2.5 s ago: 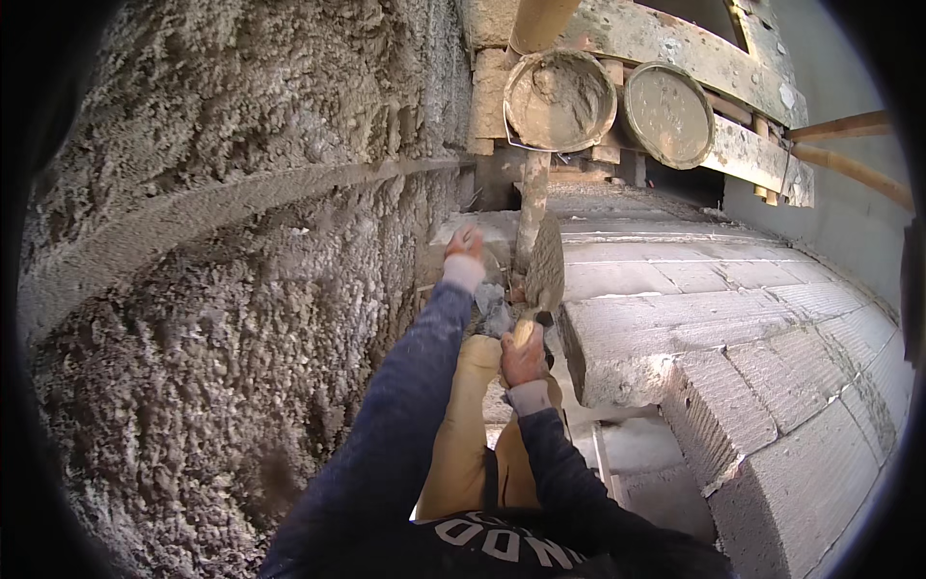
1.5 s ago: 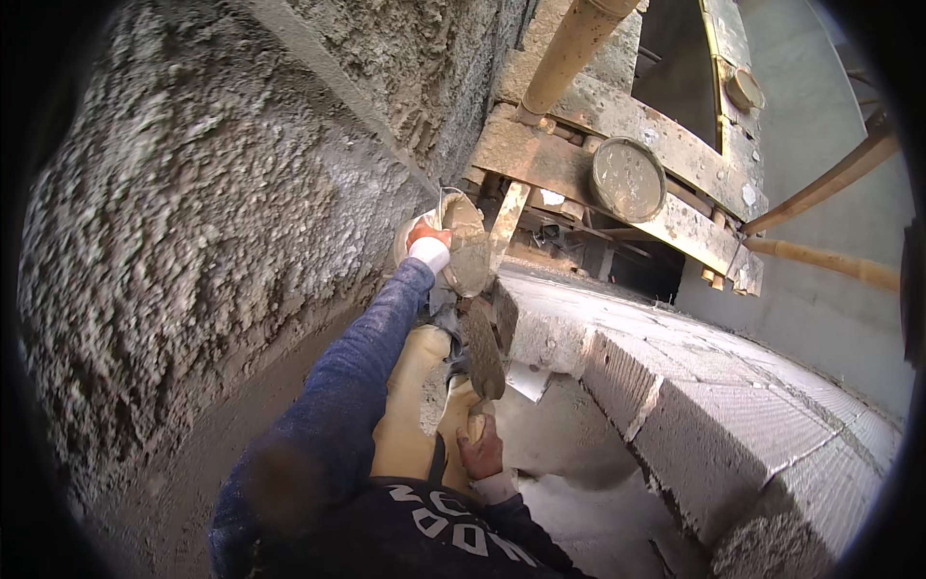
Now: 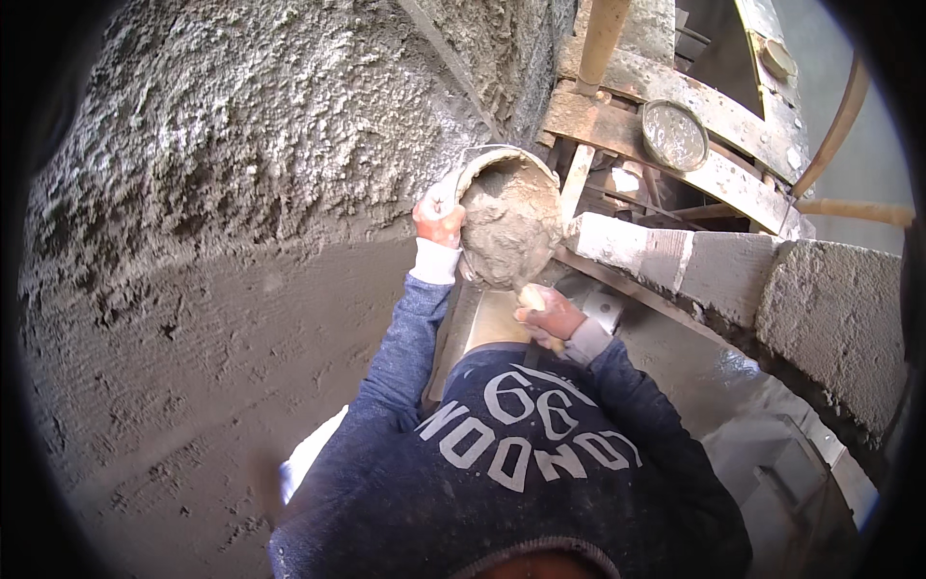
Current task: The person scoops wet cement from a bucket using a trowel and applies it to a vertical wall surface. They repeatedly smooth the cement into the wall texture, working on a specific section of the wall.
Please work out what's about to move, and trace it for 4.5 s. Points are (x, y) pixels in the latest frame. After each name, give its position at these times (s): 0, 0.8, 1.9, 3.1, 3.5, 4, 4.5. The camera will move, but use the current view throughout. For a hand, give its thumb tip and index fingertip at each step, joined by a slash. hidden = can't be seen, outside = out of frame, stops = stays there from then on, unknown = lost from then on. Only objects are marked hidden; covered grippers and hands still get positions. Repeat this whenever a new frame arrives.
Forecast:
cement-coated bucket: (503, 211) (486, 187) (496, 196) (491, 187) (463, 204) (488, 182) (544, 166)
trowel with wooden handle: (509, 258) (546, 189) (541, 192) (610, 120) (504, 22) (551, 186) (535, 219)
left hand: (456, 208)/(456, 205) (460, 206)/(457, 201) (458, 202)/(454, 193) (456, 206)/(449, 206) (444, 235)/(437, 237) (454, 200)/(452, 197) (506, 160)/(503, 145)
right hand: (518, 315)/(520, 308) (543, 248)/(546, 243) (583, 266)/(588, 245) (569, 176)/(574, 174) (480, 53)/(493, 51) (569, 256)/(583, 227) (581, 273)/(586, 255)

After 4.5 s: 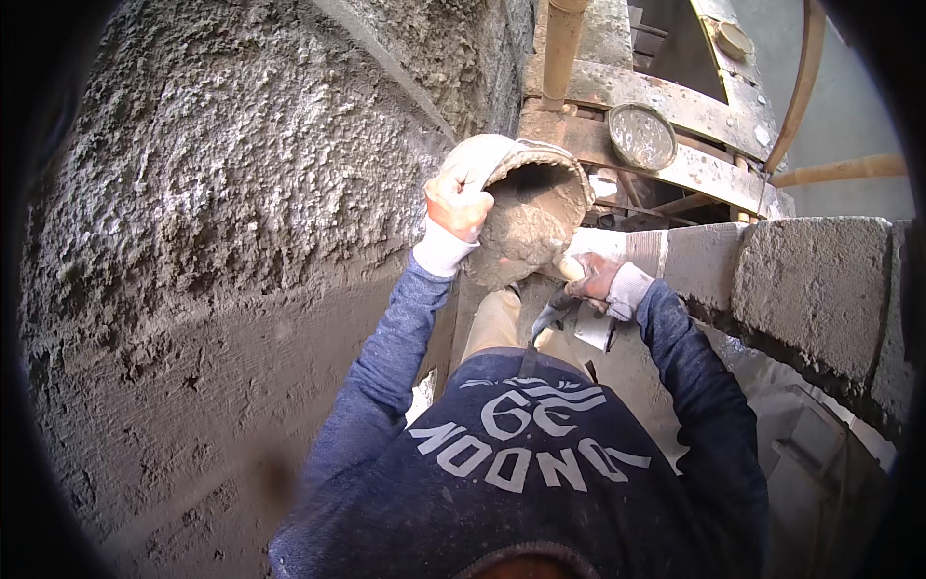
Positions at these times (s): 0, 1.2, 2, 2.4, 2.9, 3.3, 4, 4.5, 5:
cement-coated bucket: (518, 200) (472, 214) (473, 228) (488, 204) (486, 200) (502, 203) (533, 225) (487, 174) (471, 227)
trowel with wooden handle: (518, 246) (555, 128) (537, 202) (504, 225) (487, 243) (505, 255) (518, 259) (500, 206) (552, 125)
left hand: (484, 197)/(480, 183) (434, 228)/(432, 231) (431, 237)/(427, 237) (430, 207)/(422, 215) (427, 207)/(417, 216) (451, 206)/(443, 215) (482, 218)/(467, 213) (437, 192)/(433, 199) (448, 237)/(432, 232)
right hand: (568, 291)/(571, 272) (530, 193)/(534, 189) (565, 277)/(573, 243) (553, 275)/(553, 262) (531, 289)/(531, 268) (531, 302)/(542, 282) (554, 318)/(558, 305) (520, 295)/(522, 281) (526, 197)/(534, 188)

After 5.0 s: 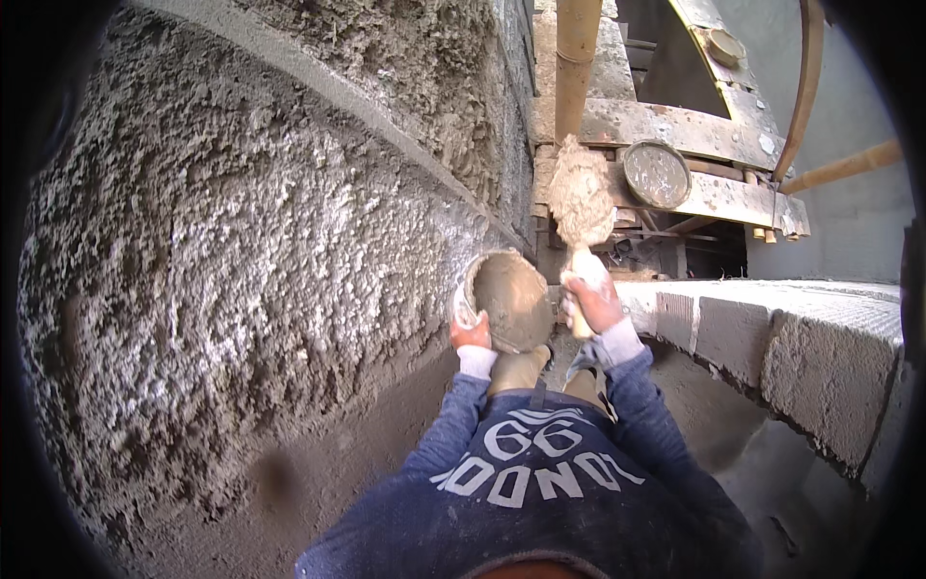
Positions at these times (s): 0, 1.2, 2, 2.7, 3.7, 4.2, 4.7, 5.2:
cement-coated bucket: (505, 300) (502, 355) (512, 330) (530, 303) (548, 304) (546, 341) (491, 300) (479, 333)
trowel with wooden handle: (580, 201) (455, 168) (538, 142) (549, 274) (557, 307) (559, 349) (539, 288) (465, 166)
left hand: (484, 313)/(468, 308) (489, 369)/(480, 374) (484, 344)/(464, 334) (474, 318)/(469, 295) (487, 324)/(480, 308) (518, 375)/(509, 372) (462, 323)/(447, 306) (485, 345)/(466, 334)
right hand: (562, 278)/(568, 267) (462, 225)/(458, 219) (521, 212)/(525, 201) (601, 332)/(599, 318) (615, 366)/(608, 334) (596, 392)/(593, 381) (573, 364)/(565, 354) (455, 228)/(460, 213)

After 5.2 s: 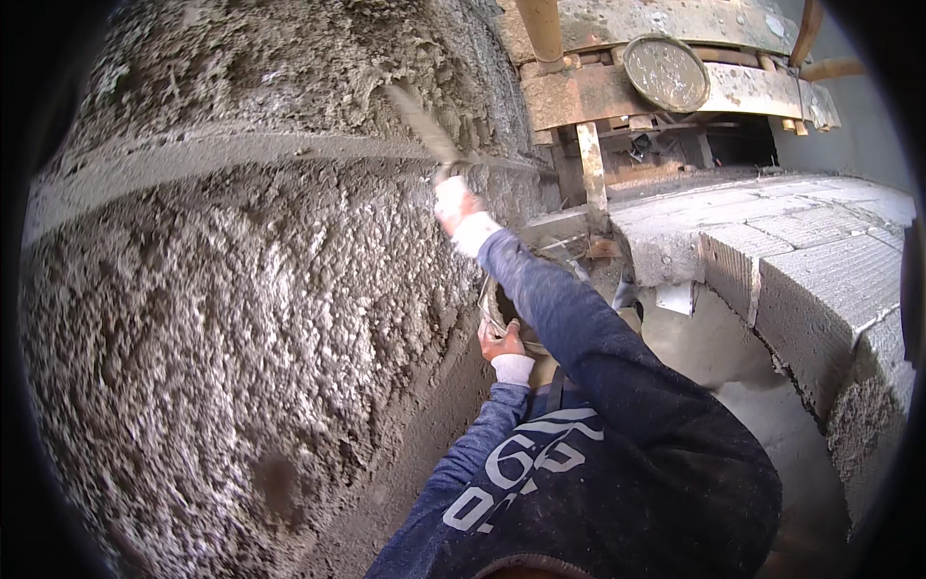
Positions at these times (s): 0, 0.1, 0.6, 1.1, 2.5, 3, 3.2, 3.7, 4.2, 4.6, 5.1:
cement-coated bucket: (505, 310) (537, 289) (504, 312) (521, 308) (519, 315) (534, 302) (526, 301) (535, 269) (524, 309) (558, 295) (598, 316)
trowel with wooden handle: (428, 130) (401, 141) (472, 149) (424, 161) (428, 127) (539, 79) (496, 93) (564, 162) (589, 265) (599, 369) (730, 357)
left hand: (514, 322)/(491, 314) (510, 329)/(492, 321) (525, 329)/(499, 315) (525, 324)/(499, 309) (525, 332)/(501, 320) (523, 331)/(499, 319) (519, 327)/(495, 316) (511, 307)/(490, 298) (498, 341)/(481, 331) (510, 334)/(488, 319) (581, 335)/(562, 328)
right hand: (442, 204)/(442, 185) (416, 209)/(417, 194) (449, 199)/(455, 193) (465, 231)/(454, 220) (447, 181)/(444, 175) (512, 136)/(512, 133) (483, 125)/(488, 122) (590, 260)/(589, 249) (652, 325)/(657, 287) (667, 402)/(652, 401) (752, 423)/(745, 408)

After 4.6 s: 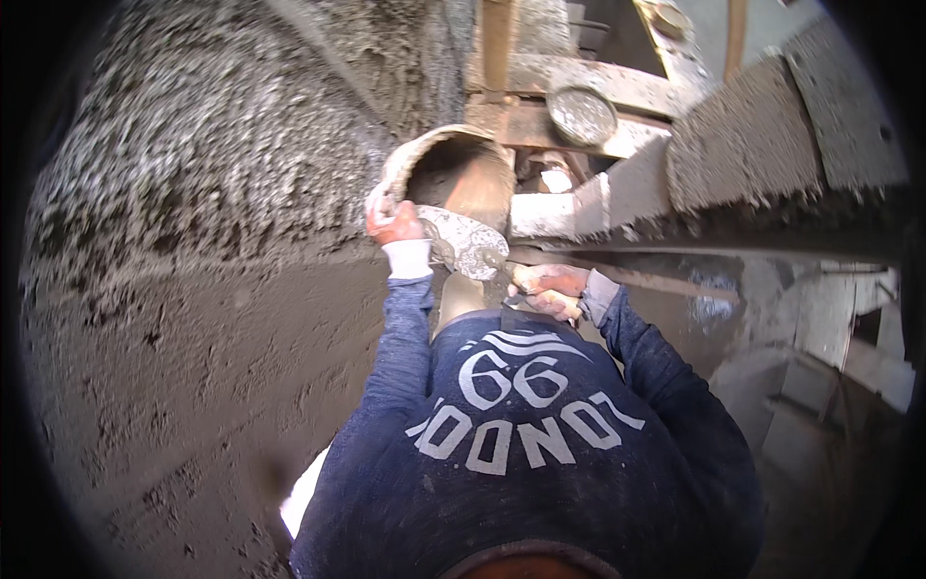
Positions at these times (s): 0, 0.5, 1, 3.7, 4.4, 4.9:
cement-coated bucket: (446, 181) (478, 267) (550, 278) hidden hidden hidden
trowel with wooden handle: (467, 245) (600, 306) (688, 355) (512, 302) (539, 225) (524, 279)
left hand: (401, 205)/(389, 187) (460, 278)/(444, 273) (606, 375)/(616, 365) (409, 392)/(407, 397) (453, 433)/(447, 426) (490, 432)/(482, 427)
right hand: (530, 289)/(516, 295) (629, 368)/(621, 362) (686, 407)/(681, 400) (523, 363)/(530, 350) (557, 290)/(556, 283) (558, 316)/(554, 296)

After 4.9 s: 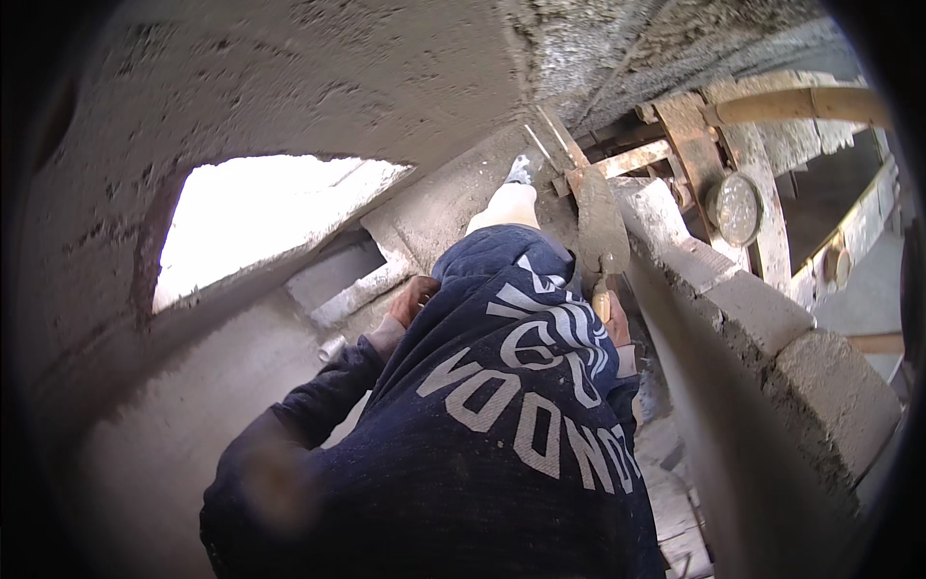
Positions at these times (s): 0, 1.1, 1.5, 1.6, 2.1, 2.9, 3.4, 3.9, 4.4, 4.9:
trowel with wooden handle: (600, 232) (570, 255) (570, 239) (563, 225) (511, 221) (515, 229) (529, 267) (576, 253) (608, 160) (707, 167)
left hand: (431, 296)/(429, 283) (397, 385)/(397, 375) (365, 317)/(364, 315) (354, 306)/(354, 304) (336, 257)/(338, 256) (309, 236)/(315, 235) (328, 248)/(336, 246) (375, 260)/(385, 256) (388, 170)/(400, 169) (415, 127)/(428, 129)
right hand: (587, 284)/(599, 269) (566, 350)/(575, 323) (542, 314)/(554, 307) (529, 300)/(545, 292) (481, 293)/(496, 285) (469, 294)/(483, 288) (496, 332)/(502, 325) (547, 323)/(548, 317) (565, 212)/(573, 214) (657, 181)/(659, 193)

